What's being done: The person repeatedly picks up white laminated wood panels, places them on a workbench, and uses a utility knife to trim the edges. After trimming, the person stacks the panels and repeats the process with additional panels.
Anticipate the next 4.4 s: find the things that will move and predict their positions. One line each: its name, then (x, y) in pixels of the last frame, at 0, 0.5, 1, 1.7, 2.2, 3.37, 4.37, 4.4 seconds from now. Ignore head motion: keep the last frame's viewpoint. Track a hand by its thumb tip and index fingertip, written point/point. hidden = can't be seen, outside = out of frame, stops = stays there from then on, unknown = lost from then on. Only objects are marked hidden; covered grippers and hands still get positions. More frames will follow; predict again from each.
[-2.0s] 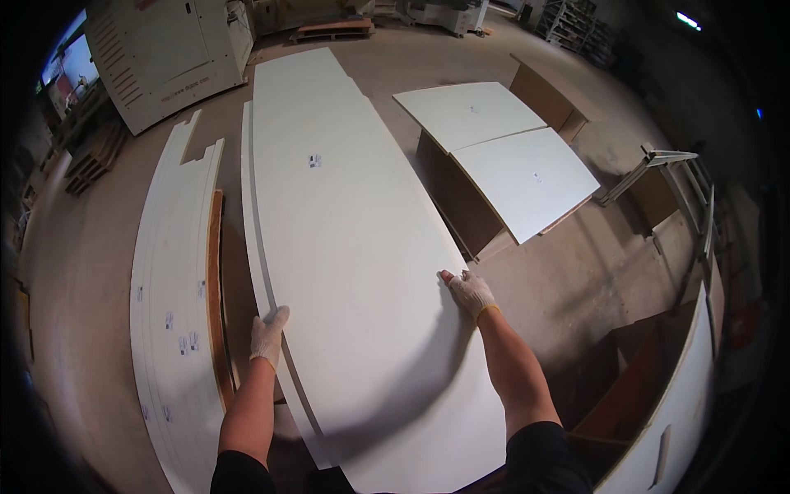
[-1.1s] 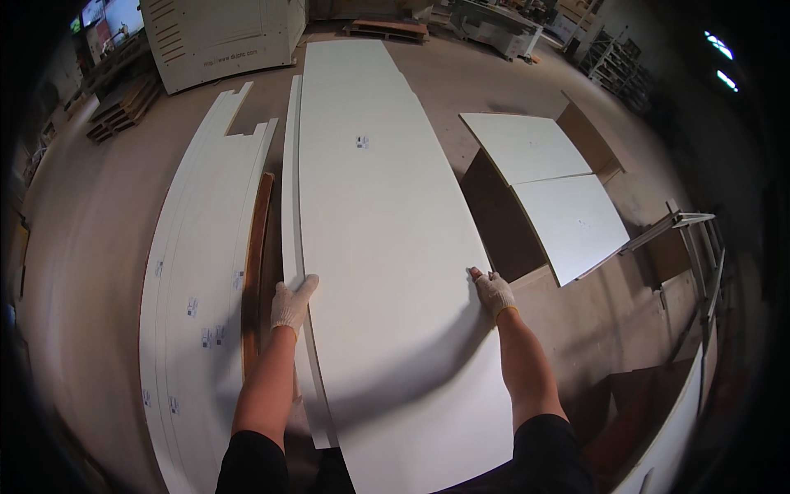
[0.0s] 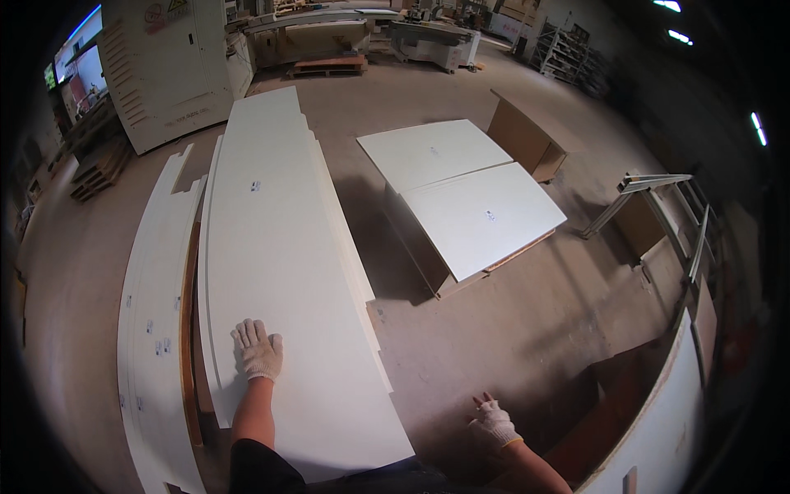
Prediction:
left hand: (275, 338)/(256, 324) (283, 348)/(268, 336) (371, 386)/(349, 382) (502, 329)/(492, 323) (575, 319)/(564, 319) (597, 321)/(588, 323) (594, 326)/(582, 327) (593, 326)/(582, 327)
right hand: (467, 420)/(477, 398) (616, 476)/(623, 478) (633, 452)/(638, 452) (636, 445)/(642, 445) (668, 360)/(677, 352) (652, 322)/(647, 314) stops

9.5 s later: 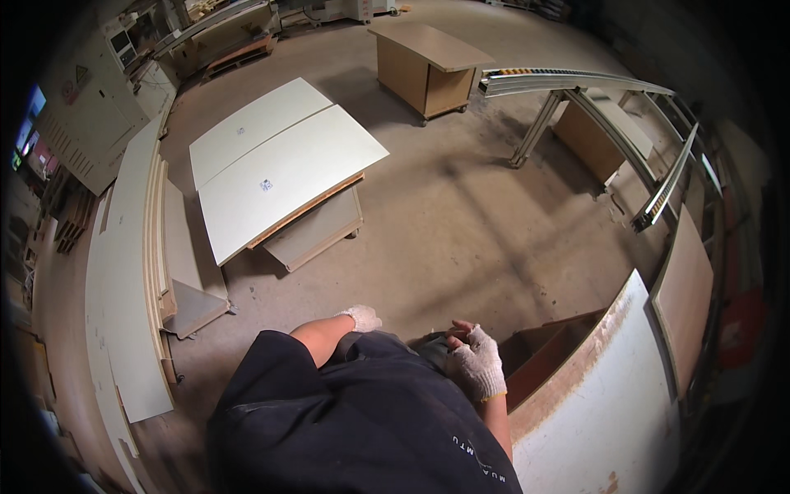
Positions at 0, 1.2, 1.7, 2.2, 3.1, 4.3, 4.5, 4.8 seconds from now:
left hand: (378, 324)/(368, 324) (378, 326)/(371, 324) (380, 325)/(371, 324) (377, 323)/(370, 321) (372, 320)/(365, 317) (373, 318)/(369, 317) (374, 314)/(372, 313) (383, 312)/(385, 309)
right hand: (451, 340)/(456, 323) (454, 350)/(451, 334) (464, 351)/(455, 330) (448, 345)/(453, 326) (457, 327)/(456, 313) (463, 321)/(460, 308) (466, 317)/(459, 311) (471, 329)/(466, 310)

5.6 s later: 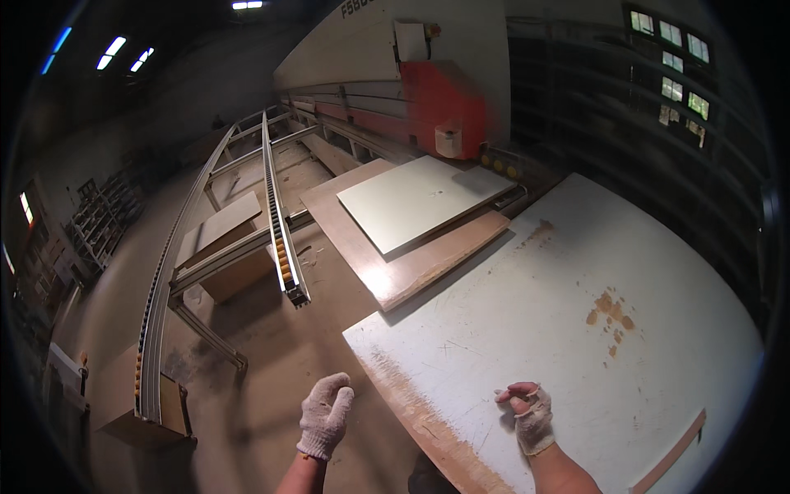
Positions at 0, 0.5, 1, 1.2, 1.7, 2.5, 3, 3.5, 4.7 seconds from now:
squarish white laminated panel: (420, 198) (427, 166) (425, 191) (442, 228) (451, 221) (451, 229) (431, 265) (239, 360) hidden
small utility knife blade: (500, 393) (489, 312) hidden hidden hidden hidden hidden hidden hidden
left hand: (345, 391)/(343, 379) (409, 242)/(395, 228) (411, 294)/(416, 270) (380, 287)/(385, 278) (402, 288)/(404, 297) (415, 291)/(416, 292) (376, 328)/(383, 333) (213, 447)/(226, 443) unknown
right hand: (512, 399)/(510, 389) (503, 313)/(500, 309) (503, 243)/(499, 246) (503, 257)/(499, 258) (500, 289)/(501, 278) (522, 264)/(528, 265) (540, 220)/(541, 237) (413, 331)/(418, 333) unknown

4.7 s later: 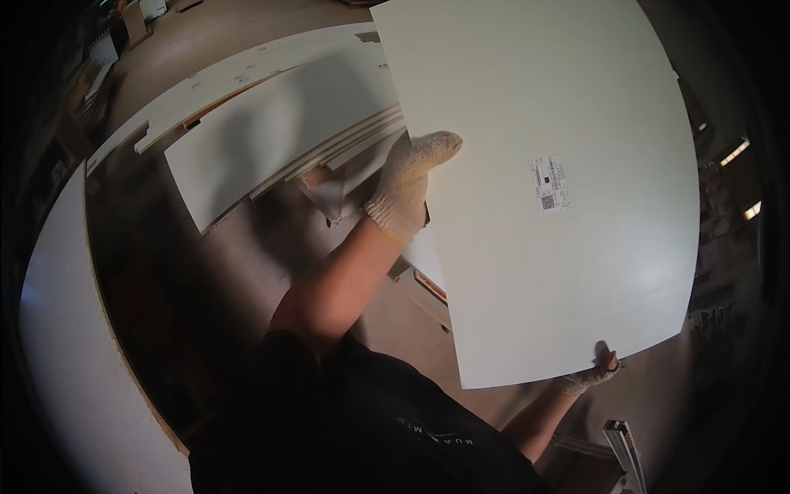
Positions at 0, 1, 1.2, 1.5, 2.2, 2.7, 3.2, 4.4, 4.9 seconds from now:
squarish white laminated panel: (543, 191) (410, 66) (402, 62) (400, 59) (397, 60) (397, 60) (397, 60) (397, 60) hidden
rectangular white laminated panel: (426, 257) (426, 257) (426, 257) (426, 257) (426, 257) (426, 257) (426, 257) (426, 257) (449, 258)
left hand: (450, 141)/(459, 141) (306, 104)/(292, 98) (307, 103)/(293, 97) (308, 99)/(297, 94) (302, 103)/(290, 94) (294, 119)/(287, 105) (287, 141)/(277, 127) (488, 290)/(480, 283) (549, 270)/(550, 259)
right hand: (614, 345)/(602, 336) (412, 57)/(417, 55) (402, 55)/(404, 53) (387, 47)/(386, 46) (320, 107)/(318, 110) (324, 170)/(329, 171) (344, 270)/(356, 265) outside (570, 334)/(566, 332)

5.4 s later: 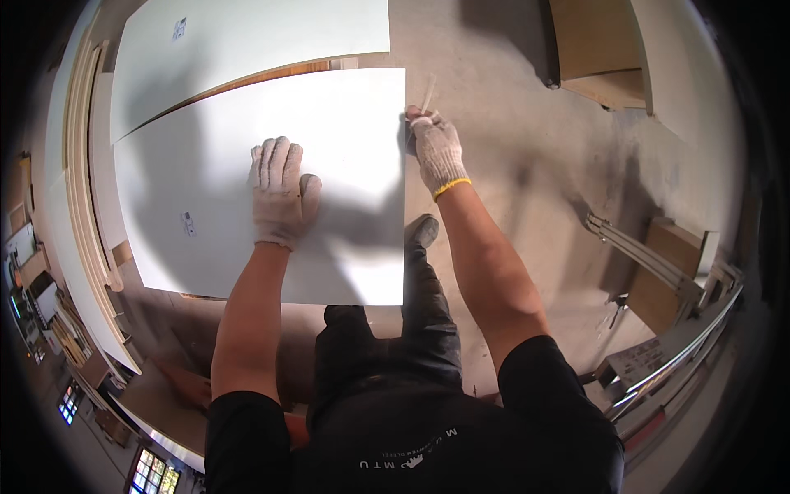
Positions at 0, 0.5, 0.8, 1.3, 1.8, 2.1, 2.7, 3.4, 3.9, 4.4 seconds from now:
rectangular white laminated panel: (259, 185) (271, 184) (279, 184) (280, 191) (296, 170) (276, 168) (282, 150) (317, 174) (272, 138) (273, 173)
small utility knife blade: (428, 96) (473, 125) (489, 170) (518, 292) (569, 393) (546, 441) hidden hidden hidden hidden
white edge banding strip: hidden (414, 153) (439, 207) (468, 301) (504, 390) (518, 427) (444, 476) hidden hidden hidden
left hand: (308, 179)/(297, 148) (313, 174)/(307, 147) (314, 175)/(312, 146) (323, 183)/(320, 153) (334, 154)/(331, 126) (321, 167)/(307, 137) (342, 199)/(332, 168) (369, 305)/(365, 277) (174, 230)/(168, 224) (137, 182)/(139, 189)
right hand: (413, 116)/(408, 117) (471, 128)/(451, 140) (493, 182)/(485, 201) (523, 295)/(513, 324) (571, 398)/(559, 404) (535, 441)/(524, 435) outside (391, 489)/(394, 486) (427, 399)/(436, 382) (406, 228)/(406, 231)

